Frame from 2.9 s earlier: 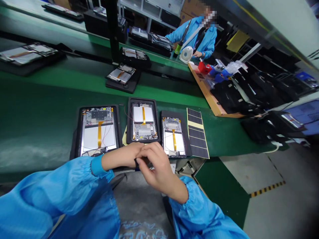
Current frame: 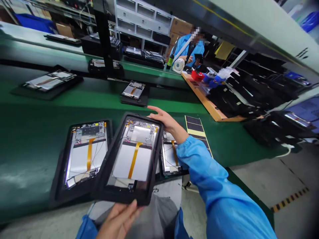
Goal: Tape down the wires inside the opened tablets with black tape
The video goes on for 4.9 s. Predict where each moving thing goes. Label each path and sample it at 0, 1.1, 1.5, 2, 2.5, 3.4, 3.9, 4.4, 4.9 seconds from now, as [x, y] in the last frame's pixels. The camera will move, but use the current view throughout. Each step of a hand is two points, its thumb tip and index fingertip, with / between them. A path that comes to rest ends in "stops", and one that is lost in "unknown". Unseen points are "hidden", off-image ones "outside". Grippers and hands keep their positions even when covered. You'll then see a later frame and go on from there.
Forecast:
opened tablet in black foam tray: [133, 158] [130, 148] stops
large opened tablet in black foam tray: [86, 156] [86, 156] [86, 156] [83, 148] [79, 139] stops
black tape strip: hidden [177, 162] [147, 159] [143, 154] [142, 155] [131, 155] [134, 152] [144, 161] [139, 166]
small silver wired speaker: hidden hidden hidden hidden hidden [134, 171] [135, 171] [150, 162] [150, 162]
left hand: [133, 204]/[132, 207] [156, 178]/[155, 181] [143, 180]/[147, 180] unknown
right hand: [148, 117]/[147, 109] [172, 180]/[179, 167] [149, 177]/[151, 161] [147, 171]/[143, 158] [147, 170]/[145, 156] [134, 173]/[130, 158] [136, 173]/[132, 155] [138, 178]/[142, 159] [148, 180]/[144, 170]

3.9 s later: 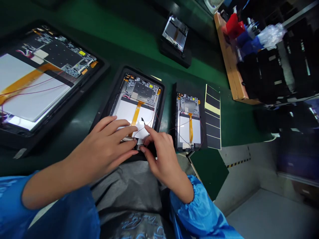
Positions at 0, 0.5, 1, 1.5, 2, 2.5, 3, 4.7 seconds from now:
opened tablet in black foam tray: [137, 112] [137, 112] [137, 112] [137, 112] [137, 112] [137, 112] [137, 112] [99, 86]
yellow backing sheet with black tape: [157, 78] [157, 78] [157, 78] [157, 78] [157, 78] [157, 78] [157, 78] [132, 96]
black tape strip: [143, 121] [159, 136] [152, 142] [145, 143] [143, 143] [141, 142] [137, 142] hidden
small silver wired speaker: [141, 142] [161, 135] [161, 135] [161, 135] [161, 135] [161, 135] [161, 135] hidden
left hand: [134, 147]/[135, 144] [131, 150]/[136, 145] [135, 142]/[138, 143] [139, 149]/[141, 145] [144, 143]/[140, 148] [138, 150]/[144, 144] [136, 146]/[141, 145] [130, 162]/[132, 136]
right hand: [144, 146]/[142, 125] [149, 154]/[160, 135] [165, 162]/[158, 146] [158, 162]/[147, 146] [157, 159]/[144, 145] [157, 161]/[143, 144] [146, 167]/[150, 142] [137, 104]/[136, 103]

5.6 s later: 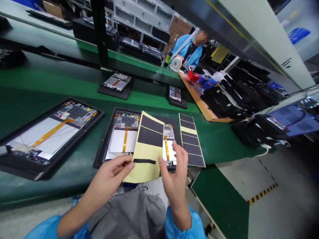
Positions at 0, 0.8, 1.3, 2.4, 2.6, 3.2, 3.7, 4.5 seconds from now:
yellow backing sheet with black tape: [147, 149] [146, 152] [156, 149] [181, 140] [179, 138] [175, 137] [174, 133] [175, 134]
black tape strip: [144, 161] hidden hidden hidden hidden [179, 133] [174, 133] hidden
left hand: [138, 165]/[136, 164] [141, 165]/[145, 167] [159, 157]/[162, 161] unknown
right hand: [161, 157]/[170, 142] [145, 161]/[142, 163] [161, 154]/[159, 153] [191, 137]/[191, 133] [187, 136]/[187, 134] [181, 135]/[180, 133] [177, 135]/[175, 135] [171, 140]/[172, 139]

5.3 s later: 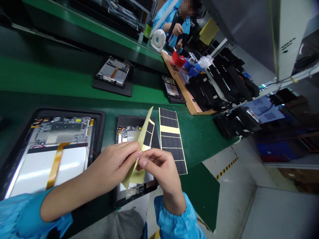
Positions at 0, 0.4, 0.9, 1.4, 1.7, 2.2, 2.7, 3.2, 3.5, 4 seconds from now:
yellow backing sheet with black tape: [142, 147] [142, 148] [145, 147] [146, 147] [146, 146] [146, 145] [146, 146] [147, 147] [147, 148] [140, 157]
left hand: [141, 151]/[133, 165] [141, 151]/[132, 164] [143, 155]/[139, 163] [143, 155]/[139, 164] [143, 155]/[138, 164] [144, 158]/[140, 165] [143, 158]/[139, 164] [145, 159]/[141, 167] [145, 159]/[140, 166] [127, 148]/[119, 155]
right hand: [136, 161]/[138, 159] [137, 159]/[138, 162] [142, 157]/[140, 160] [141, 158]/[141, 161] [140, 161]/[141, 162] [144, 156]/[141, 162] [143, 156]/[141, 165] [143, 163]/[141, 168] [145, 160]/[142, 166] [158, 155]/[158, 137]

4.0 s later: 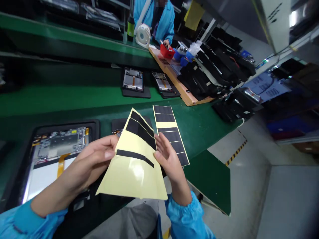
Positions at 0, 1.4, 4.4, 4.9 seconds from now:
yellow backing sheet with black tape: [135, 156] [152, 169] [150, 155] [150, 155]
small opened tablet on foam pad: [162, 82] [162, 82] [190, 119] [195, 126]
small opened tablet on foam pad: [133, 80] [133, 80] [133, 80] [159, 91]
black tape strip: [135, 157] [143, 166] hidden hidden
left hand: [118, 150]/[114, 157] [148, 183]/[152, 182] unknown
right hand: [152, 151]/[153, 135] [163, 182]/[157, 206] [194, 97]/[197, 95] unknown

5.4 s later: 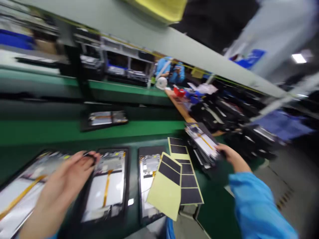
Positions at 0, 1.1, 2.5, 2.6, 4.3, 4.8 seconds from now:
small opened tablet on foam pad: [203, 141] [200, 148] stops
black tape strip: [90, 157] outside [123, 184] [126, 186] hidden hidden
left hand: [81, 155]/[85, 153] outside [112, 190]/[119, 187] [119, 188]/[122, 187] [124, 173]/[116, 183] [120, 176]/[118, 183]
right hand: [209, 143]/[210, 141] outside [131, 177]/[133, 175] [133, 176]/[134, 173] [97, 235]/[112, 196] outside/[112, 203]

